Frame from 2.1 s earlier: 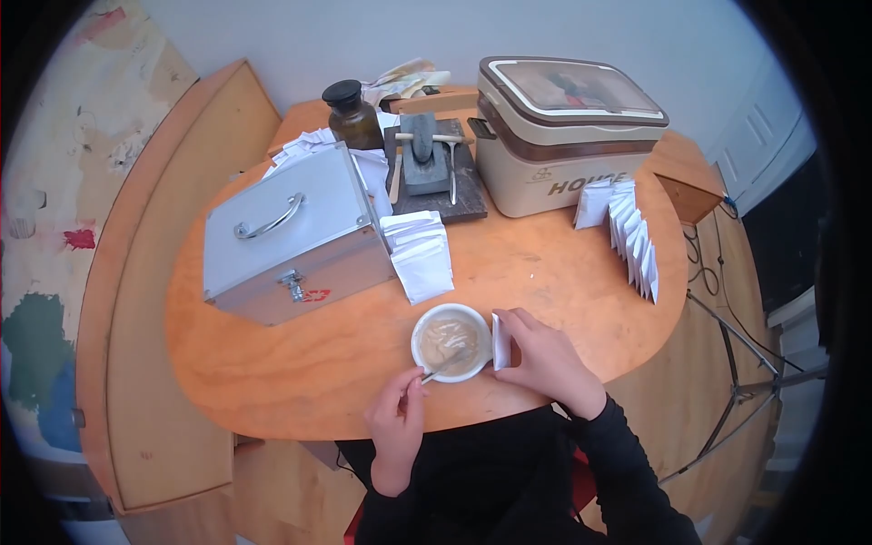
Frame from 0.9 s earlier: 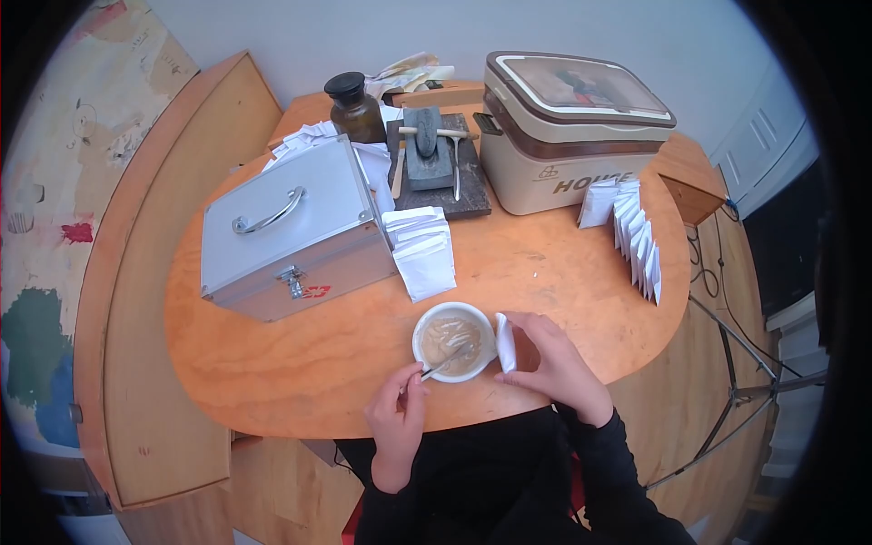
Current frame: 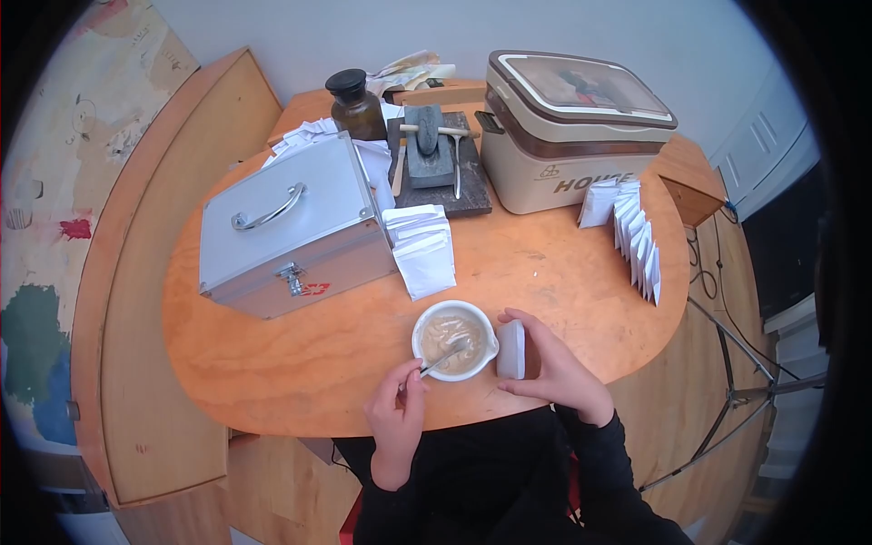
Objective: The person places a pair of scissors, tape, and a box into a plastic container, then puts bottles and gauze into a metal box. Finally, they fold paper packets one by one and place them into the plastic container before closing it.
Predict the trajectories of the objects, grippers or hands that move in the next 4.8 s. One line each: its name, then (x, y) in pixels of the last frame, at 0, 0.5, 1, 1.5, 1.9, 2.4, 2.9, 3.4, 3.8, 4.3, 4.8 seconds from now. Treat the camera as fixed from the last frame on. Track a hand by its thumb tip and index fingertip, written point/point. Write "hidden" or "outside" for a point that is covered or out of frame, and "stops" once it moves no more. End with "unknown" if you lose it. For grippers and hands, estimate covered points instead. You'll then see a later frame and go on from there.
metal spoon: (437, 360) (439, 356) (438, 351) (455, 364) (457, 365) (466, 371) (440, 360) (427, 362) (427, 362) (427, 362) (437, 354)
left hand: (413, 373)/(416, 363) (414, 368)/(416, 358) (413, 361)/(417, 350) (417, 372)/(422, 361) (423, 375)/(428, 363) (441, 378)/(446, 366) (415, 366)/(417, 352) (509, 372)/(495, 355) (513, 360)/(504, 354) (506, 363)/(502, 351) (411, 360)/(409, 348)
right hand: (503, 386)/(507, 317) (499, 385)/(500, 324) (500, 384)/(501, 323) (499, 384)/(499, 322) (499, 384)/(499, 324) (509, 381)/(503, 323) (501, 383)/(502, 323) (500, 378)/(505, 321) (506, 365)/(519, 319) (497, 380)/(506, 328) (500, 378)/(513, 326)

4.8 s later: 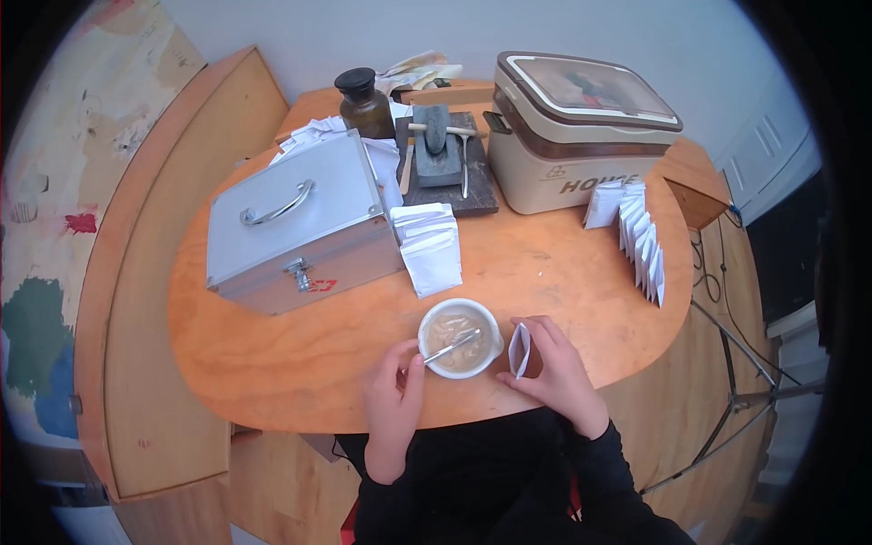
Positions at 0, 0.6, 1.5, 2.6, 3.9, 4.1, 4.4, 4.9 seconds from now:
metal spoon: (443, 352) (431, 366) (473, 372) (436, 351) (422, 369) (433, 366) (444, 365) (427, 351)
white paper packet: (519, 350) (518, 352) (516, 355) (599, 215) (599, 224) stops
white paper packet: (436, 267) (436, 267) (436, 267) (436, 267) (519, 302) (528, 333) (532, 340) (527, 340)
left hand: (417, 357)/(416, 345) (410, 373)/(409, 353) (450, 377)/(452, 364) (408, 374)/(405, 358) (396, 379)/(402, 363) (412, 370)/(423, 358) (426, 370)/(437, 358) (409, 371)/(417, 352)

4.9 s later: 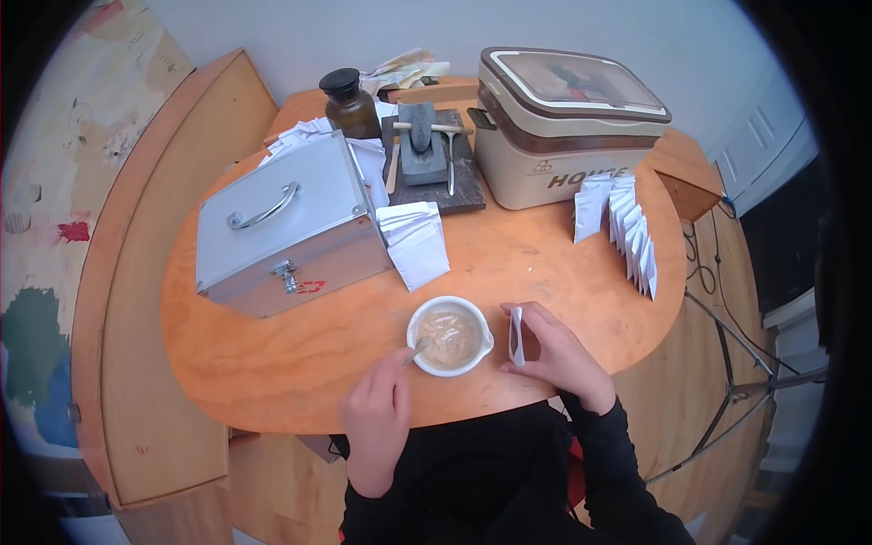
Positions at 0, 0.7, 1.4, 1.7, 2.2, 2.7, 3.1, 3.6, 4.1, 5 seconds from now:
metal spoon: (416, 350) (438, 358) (436, 360) (437, 358) (436, 353) (455, 357) (466, 370) (437, 354) (433, 366) (437, 370)
white paper packet: (516, 337) (517, 335) (516, 343) (515, 345) (513, 347) (512, 345) (507, 343) (589, 257) (583, 221) (584, 220)
left hand: (397, 370)/(405, 351) (428, 377)/(438, 364) (422, 377)/(426, 365) (424, 374)/(428, 361) (424, 364)/(425, 345) (424, 374)/(418, 349) (441, 382)/(436, 356) (408, 379)/(400, 353) (402, 385)/(399, 363) (411, 388)/(408, 368)
right hand: (508, 369)/(507, 312) (511, 369)/(509, 312) (506, 377)/(507, 320) (505, 379)/(505, 321) (501, 379)/(503, 323) (502, 380)/(503, 322) (499, 378)/(500, 321) (565, 286)/(581, 252) (586, 227)/(609, 216) (405, 281)/(439, 225)

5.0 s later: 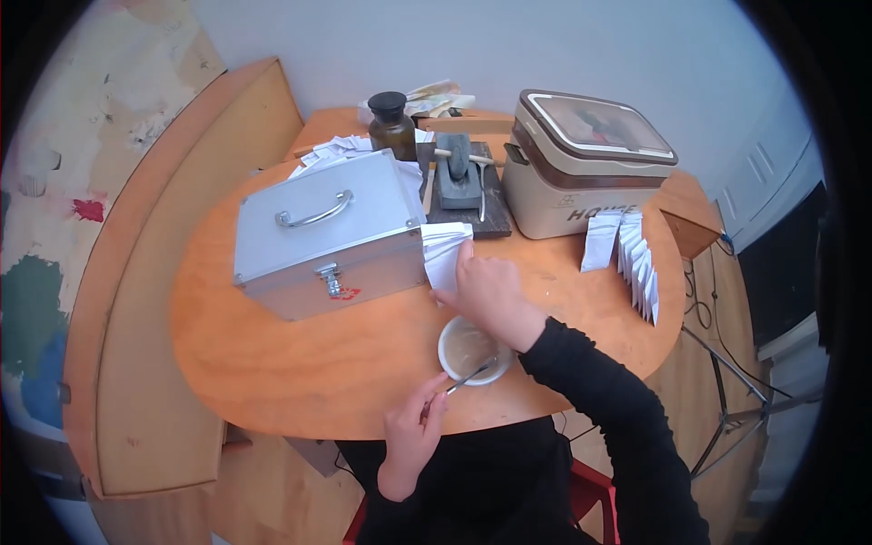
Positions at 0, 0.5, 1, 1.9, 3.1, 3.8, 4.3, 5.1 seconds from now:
metal spoon: (467, 377) (463, 376) (447, 361) (466, 370) (475, 370) (464, 374) stops
white paper packet: (444, 271) (443, 265) (544, 323) (540, 347) (601, 256) (597, 246) (597, 243) (608, 248)
white paper packet: hidden hidden (452, 269) (452, 269) (452, 269) (452, 269) (452, 269) (439, 256)
left hand: (442, 394)/(440, 374) (437, 390)/(437, 371) (424, 383)/(424, 367) (447, 377)/(447, 364) (444, 390)/(448, 381) (436, 392)/(440, 383) (431, 393)/(435, 383) (432, 401)/(435, 392)
right hand: (439, 295)/(473, 246) (449, 288)/(470, 249) (540, 338)/(550, 311) (538, 370)/(544, 334) (592, 262)/(611, 263) (590, 257)/(602, 274) (591, 248)/(603, 267) (430, 286)/(466, 239)

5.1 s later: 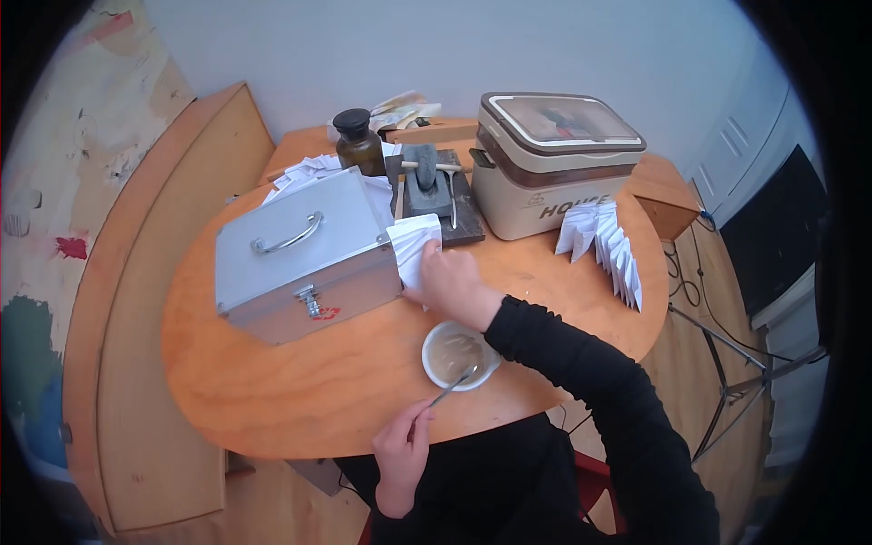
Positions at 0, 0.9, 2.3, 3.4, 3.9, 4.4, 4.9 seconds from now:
white paper packet: (414, 267) (518, 335) (514, 350) (582, 247) (581, 242) (586, 248) (586, 248)
left hand: (422, 410)/(423, 401) (426, 395)/(427, 384) (435, 392)/(430, 376) (426, 400)/(424, 383) (426, 402)/(424, 384) (422, 403)/(418, 386) (413, 402)/(411, 387)
right hand: (408, 297)/(440, 248) (514, 357)/(533, 327) (515, 376)/(519, 338) (572, 256)/(590, 269) (574, 243)/(589, 259) (430, 294)/(452, 238) (427, 286)/(440, 230)

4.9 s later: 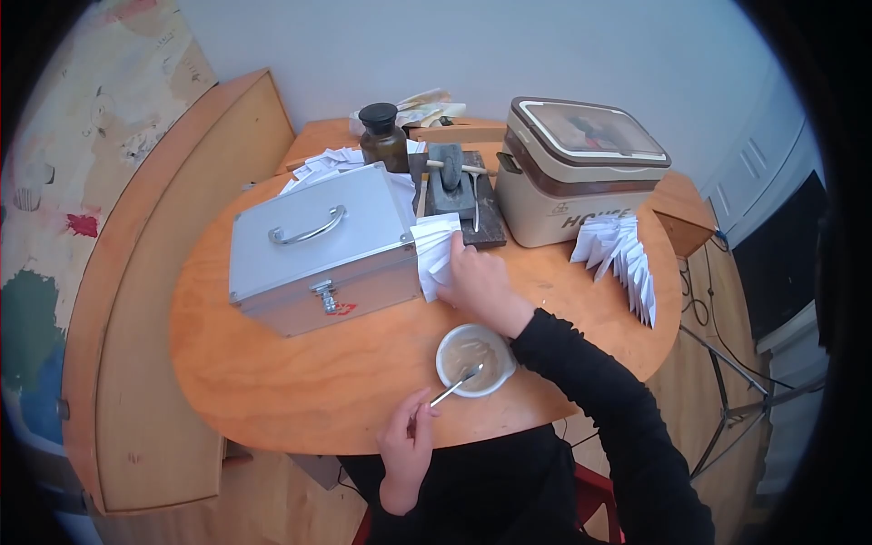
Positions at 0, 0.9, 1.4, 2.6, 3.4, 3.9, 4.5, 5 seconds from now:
metal spoon: (452, 387) (464, 384) (472, 381) (484, 381) (472, 394) (469, 392) (463, 381) (452, 376)
white paper packet: (437, 271) (545, 351) (545, 351) (614, 266) stops
white paper packet: hidden (445, 273) (445, 273) (445, 273) (435, 270) (434, 266) (544, 345) (528, 362)
left hand: (424, 406)/(424, 390) (442, 397)/(443, 383) (450, 399)/(452, 385) (446, 407)/(453, 398) (437, 415)/(445, 406) (435, 411)/(442, 404) (435, 398)/(439, 387) (439, 390)/(432, 376)
right hand: (445, 289)/(462, 233) (541, 375)/(546, 333) (541, 375)/(546, 333) (610, 273)/(619, 267) (435, 293)/(457, 229) (442, 293)/(457, 225) (539, 364)/(540, 325) (521, 391)/(528, 345)

